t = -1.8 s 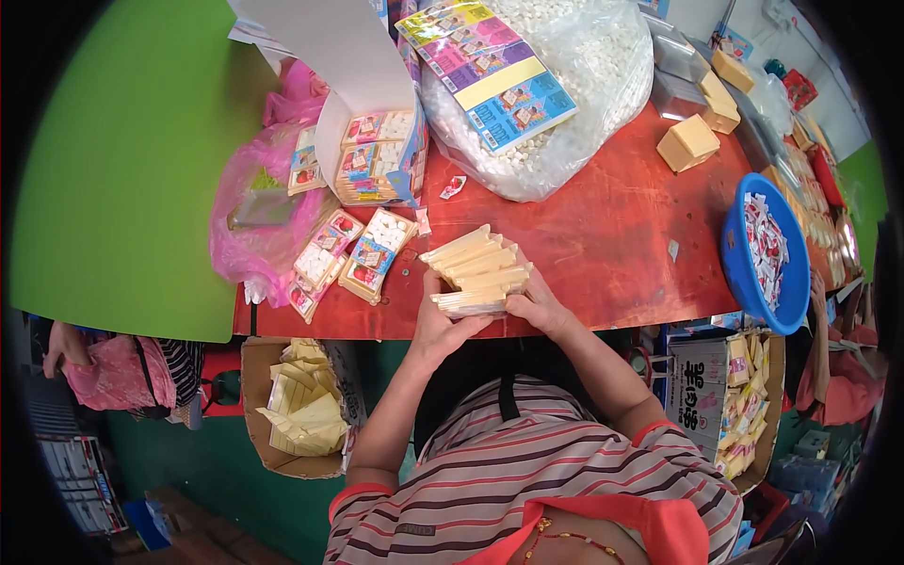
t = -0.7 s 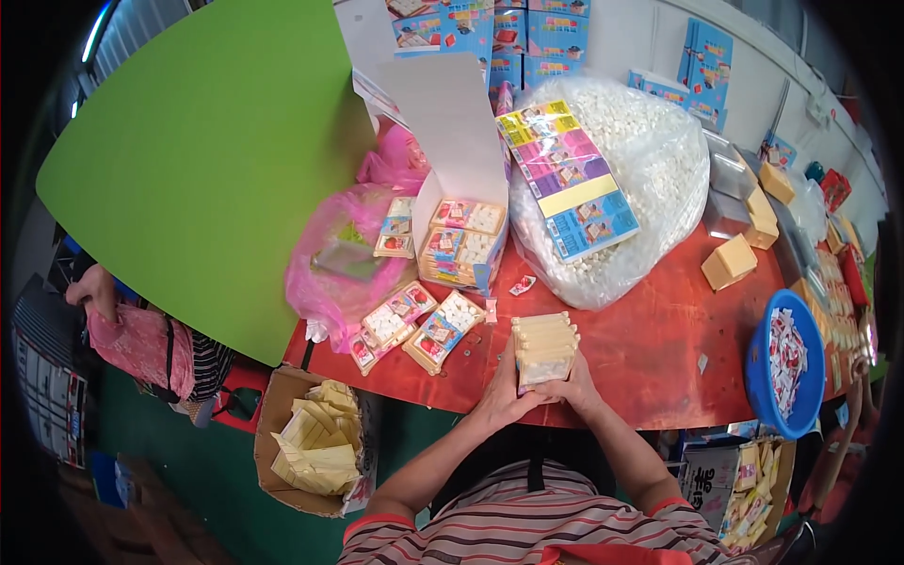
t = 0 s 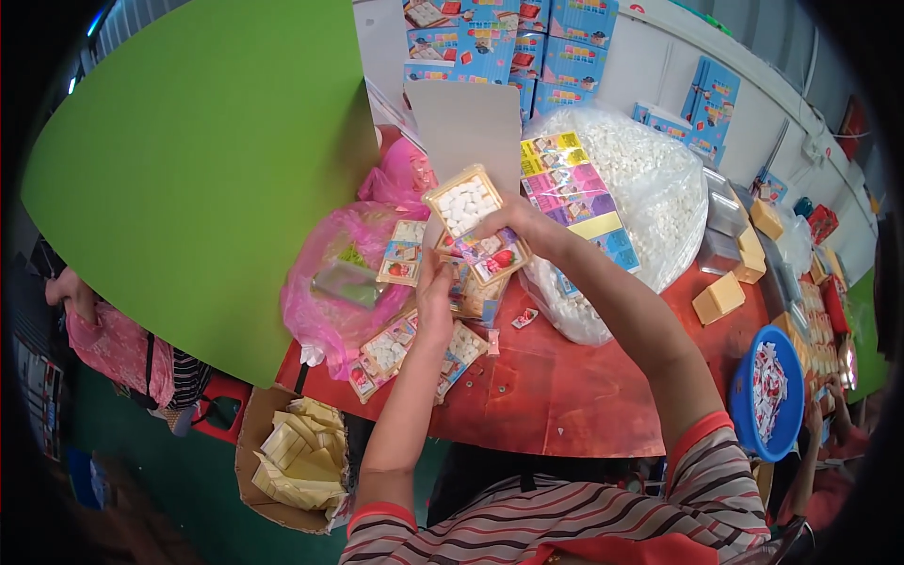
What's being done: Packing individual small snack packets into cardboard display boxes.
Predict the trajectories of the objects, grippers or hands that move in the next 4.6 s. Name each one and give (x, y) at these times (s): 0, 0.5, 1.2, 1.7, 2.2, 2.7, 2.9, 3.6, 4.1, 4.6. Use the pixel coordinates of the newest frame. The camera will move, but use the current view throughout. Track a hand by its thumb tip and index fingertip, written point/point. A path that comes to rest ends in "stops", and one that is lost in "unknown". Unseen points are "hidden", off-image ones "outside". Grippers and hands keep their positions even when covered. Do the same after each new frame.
snack packet with purple-pink label: (390, 347) (390, 347) (390, 347) (390, 347) (390, 347) (390, 347) (390, 347) (390, 347) (391, 340) (373, 382)
left hand: (446, 264)/(430, 247) (439, 254)/(428, 242) (486, 273)/(476, 244) (488, 265)/(474, 236) (467, 238)/(457, 220) (459, 249)/(452, 235) (468, 249)/(453, 236) (420, 408)/(416, 395) (421, 408)/(415, 391) (389, 405)/(384, 380)
right hand: (481, 233)/(457, 208) (473, 243)/(467, 242) (469, 246)/(465, 239) (493, 228)/(486, 212) (501, 249)/(500, 221) (493, 244)/(478, 216) (501, 237)/(489, 217) (434, 357)/(408, 337) (418, 343)/(395, 324) (399, 398)/(390, 380)

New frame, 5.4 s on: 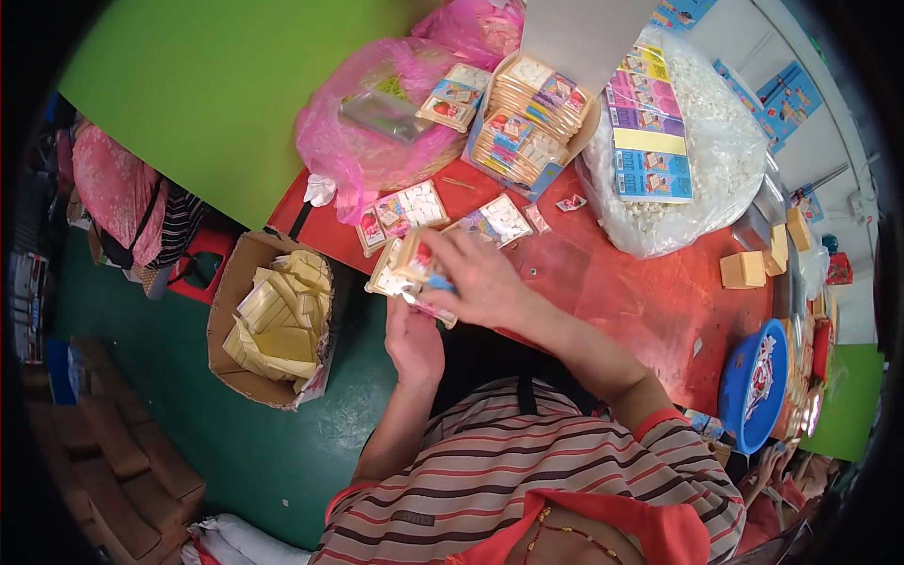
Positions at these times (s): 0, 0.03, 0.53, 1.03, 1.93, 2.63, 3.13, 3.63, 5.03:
snack packet with blue label: (417, 263) (408, 269) (428, 303) (420, 305) hidden hidden hidden hidden hidden
snack packet with purple label: (492, 223) (492, 223) (492, 223) (428, 256) (385, 301) hidden hidden hidden hidden
snack packet with pink label: (401, 215) (401, 215) (401, 215) (401, 215) (391, 219) (404, 259) (408, 267) (417, 269) hidden
snack packet with blue label: (455, 96) (455, 96) (455, 96) (455, 96) (455, 96) (455, 96) (455, 96) (462, 87) (520, 301)
left hand: (404, 296)/(403, 264) (403, 296)/(406, 262) (407, 301)/(412, 274) (393, 295)/(400, 270) (365, 304)/(369, 276) (380, 279)/(396, 245) (392, 274)/(394, 238) (395, 274)/(402, 243) (496, 289)/(488, 262)
right hand: (437, 289)/(434, 227) (426, 298)/(422, 238) (480, 264)/(455, 216) (451, 297)/(448, 228) (416, 237)/(401, 192) (416, 295)/(433, 229) (432, 193)/(429, 134) (445, 110)/(454, 90) (530, 321)/(529, 287)

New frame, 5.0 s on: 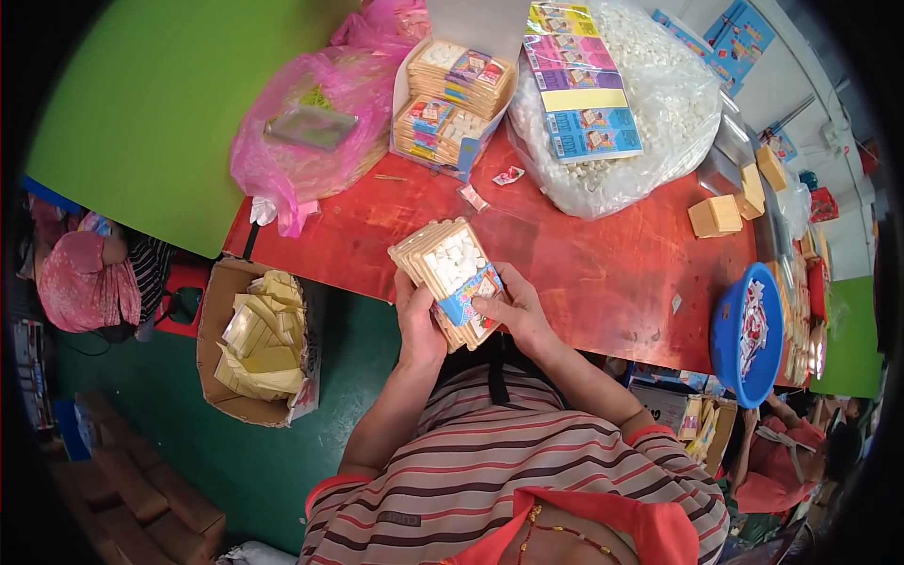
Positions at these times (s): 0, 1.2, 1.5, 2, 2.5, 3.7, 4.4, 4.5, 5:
snack packet with pink label: hidden (480, 226) (552, 234) stops
snack packet with blue label: (460, 284) (542, 252) (498, 268) (491, 273) (482, 273) (485, 277) (485, 276) (481, 275) (476, 274)
left hand: (433, 275)/(425, 250) (451, 254)/(435, 211) (490, 295)/(501, 260) (467, 286)/(486, 263) (461, 287)/(473, 259) (445, 269)/(487, 240) (440, 269)/(484, 247) (437, 267)/(483, 247) (445, 278)/(482, 247)
right hand: (474, 302)/(472, 268) (561, 260)/(549, 241) (511, 301)/(515, 279) (516, 291)/(534, 262) (513, 296)/(523, 276) (505, 292)/(508, 283) (512, 313)/(518, 282) (507, 315)/(510, 295) (492, 312)/(493, 299)

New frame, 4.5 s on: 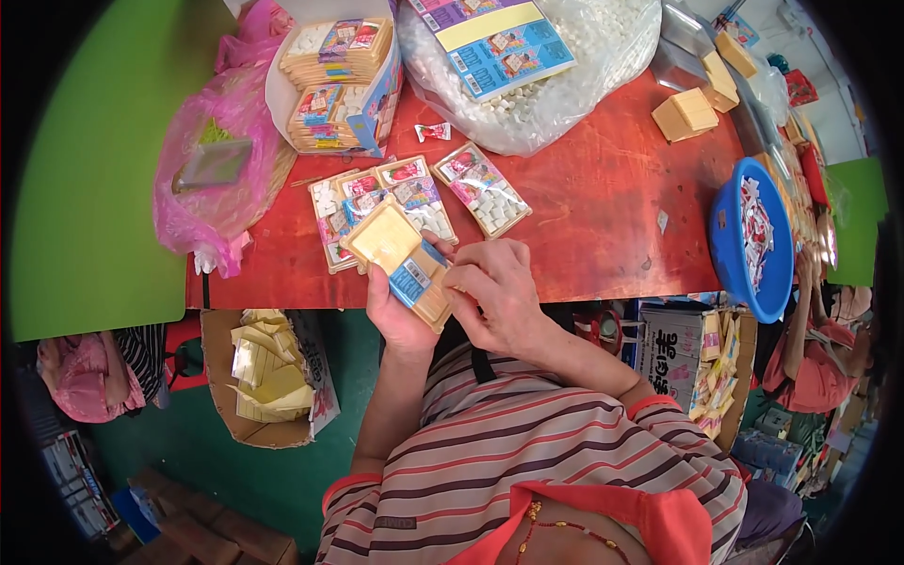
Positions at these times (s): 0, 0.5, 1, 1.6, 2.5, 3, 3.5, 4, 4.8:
left hand: (363, 266)/(411, 225) (371, 277)/(410, 226) (378, 282)/(411, 227) (379, 281)/(411, 229) (394, 279)/(427, 227) (380, 276)/(430, 233) (367, 282)/(412, 225) (376, 291)/(422, 233) (356, 289)/(412, 233)
right hand: (453, 295)/(447, 274) (440, 293)/(438, 278) (433, 300)/(432, 292) (441, 294)/(437, 278) (443, 281)/(443, 268) (433, 347)/(417, 325) (453, 289)/(451, 262) (453, 299)/(443, 279) (448, 311)/(430, 289)

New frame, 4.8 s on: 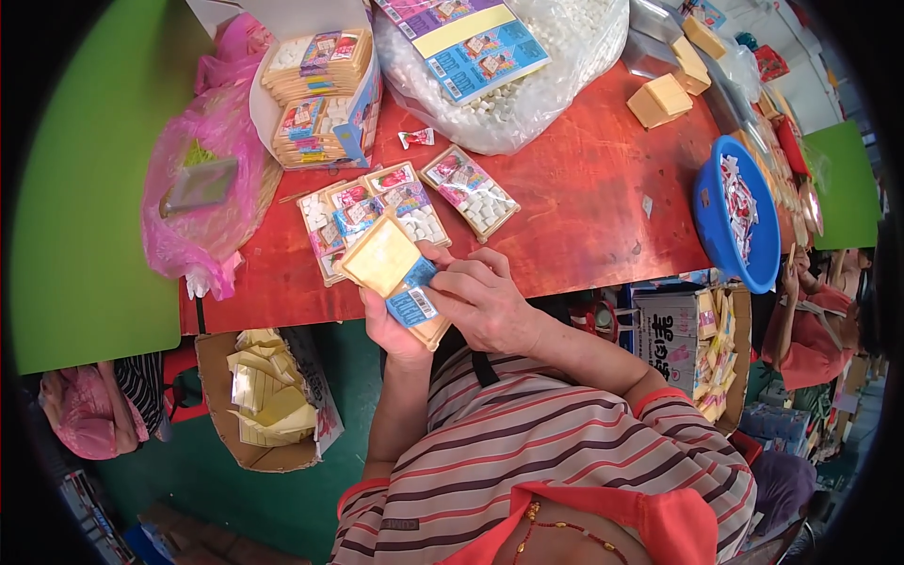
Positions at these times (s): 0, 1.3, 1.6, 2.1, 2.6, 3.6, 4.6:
snack packet with blue label: (401, 280) (408, 286) (405, 286) (398, 285) (400, 284) (406, 284) (427, 286)
left hand: (355, 297)/(406, 238) (371, 299)/(413, 245) (367, 302)/(409, 246) (364, 304)/(398, 246) (361, 297)/(405, 247) (417, 295)/(405, 241) (429, 289)/(421, 257)
right hand: (448, 312)/(428, 291) (452, 282)/(449, 272) (446, 294)/(437, 281) (446, 291)/(437, 276) (441, 298)/(425, 285) (442, 291)/(445, 282) (449, 295)/(448, 279)

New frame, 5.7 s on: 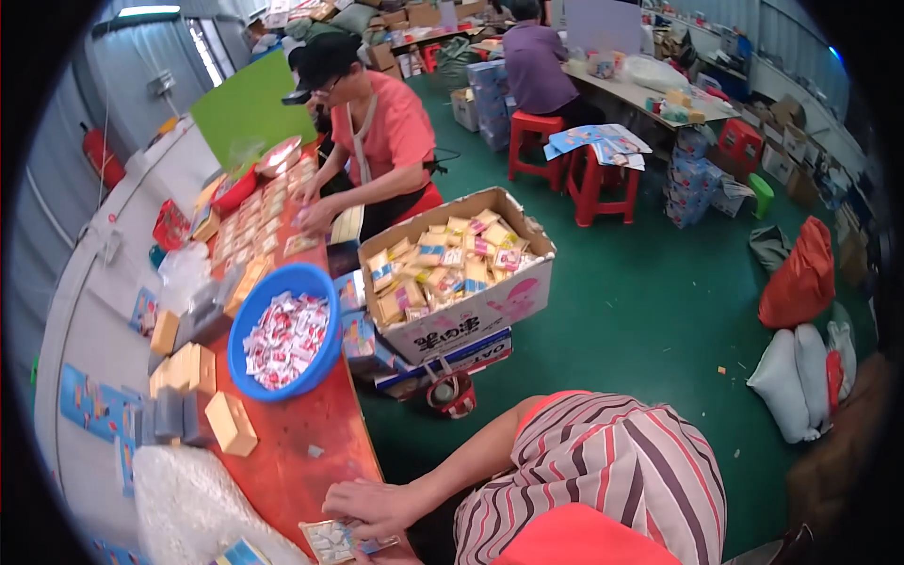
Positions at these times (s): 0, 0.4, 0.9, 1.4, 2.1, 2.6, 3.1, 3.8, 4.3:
snack packet with blue label: (343, 540) (341, 502) (340, 503) (341, 504) (358, 539) (342, 563) outside outside outside
left hand: (356, 555)/(346, 537) (346, 511)/(335, 496) (359, 513)/(348, 497) (362, 515)/(354, 502) (378, 542)/(366, 532) outside outside outside outside
right hand: (362, 542)/(344, 527) (354, 506)/(345, 496) (352, 508)/(341, 501) (358, 512)/(342, 509) (377, 543)/(354, 537) outside/(327, 562) outside outside outside

